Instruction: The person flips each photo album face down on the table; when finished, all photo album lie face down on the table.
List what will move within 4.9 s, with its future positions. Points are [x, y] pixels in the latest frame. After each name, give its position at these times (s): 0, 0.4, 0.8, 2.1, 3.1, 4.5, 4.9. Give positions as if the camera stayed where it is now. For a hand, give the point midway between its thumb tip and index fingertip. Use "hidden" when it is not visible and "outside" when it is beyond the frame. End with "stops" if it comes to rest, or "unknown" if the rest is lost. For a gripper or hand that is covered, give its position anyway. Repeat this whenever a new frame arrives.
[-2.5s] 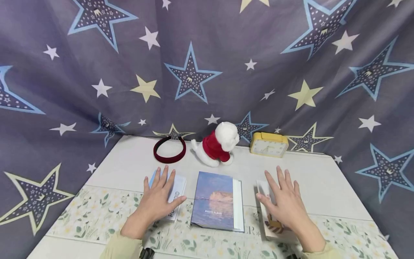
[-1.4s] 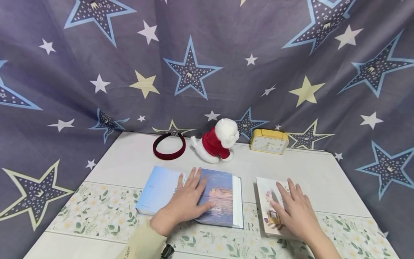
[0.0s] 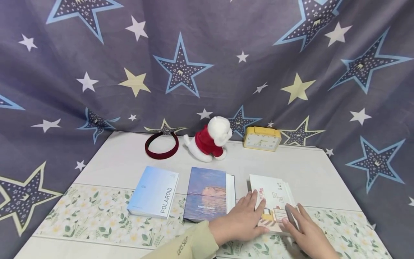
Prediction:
white illustrated photo album: [273, 204] [273, 204] [274, 204] [272, 201] [265, 197] [274, 201] [273, 203]
left hand: [262, 212] [260, 210] [258, 211] [261, 209] [267, 202] [256, 207] [256, 212]
right hand: [278, 211] [284, 205] [295, 201] [301, 195] [266, 200] [284, 205] [285, 207]

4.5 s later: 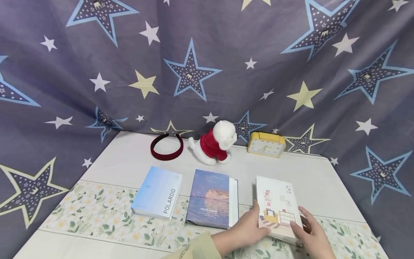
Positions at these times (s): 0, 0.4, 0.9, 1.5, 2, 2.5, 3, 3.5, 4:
left hand: [259, 212] [260, 217] [253, 223] [229, 199] [215, 198] [215, 201] [214, 200] [215, 198] [217, 196]
right hand: [288, 211] [289, 213] [283, 215] [266, 204] [243, 203] [228, 206] [230, 202] [236, 198] [240, 192]

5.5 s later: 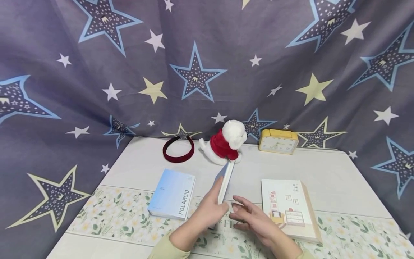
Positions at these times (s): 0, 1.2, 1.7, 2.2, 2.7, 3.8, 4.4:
purple seascape photo album: [223, 189] [221, 190] [226, 190] [227, 193] [229, 196] [227, 199] [228, 200]
left hand: [220, 188] [209, 181] [208, 184] [207, 191] [211, 197] [211, 201] [181, 186]
right hand: [229, 200] [227, 203] [235, 202] [238, 201] [239, 205] [236, 209] [218, 209]

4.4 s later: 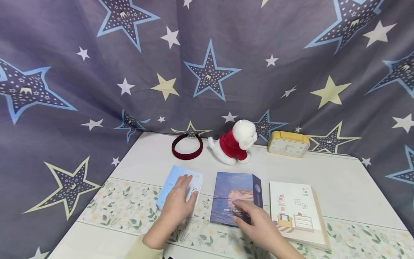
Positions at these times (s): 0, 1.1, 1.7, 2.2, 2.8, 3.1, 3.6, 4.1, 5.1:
light blue Polaroid album: [180, 189] [181, 191] [182, 190] [183, 189] [183, 188] [185, 186] [187, 184] [190, 188] [187, 188]
left hand: [190, 183] [178, 188] [179, 188] [182, 188] [188, 190] [187, 188] [184, 184] [182, 179] [167, 182]
right hand: [227, 208] [194, 198] [199, 193] [204, 191] [204, 188] [203, 188] [194, 193] [196, 196] [196, 197]

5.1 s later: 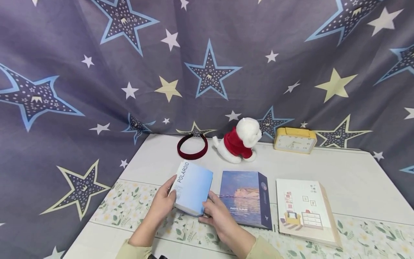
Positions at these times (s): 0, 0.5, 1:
left hand: [172, 182] [174, 190] [175, 192]

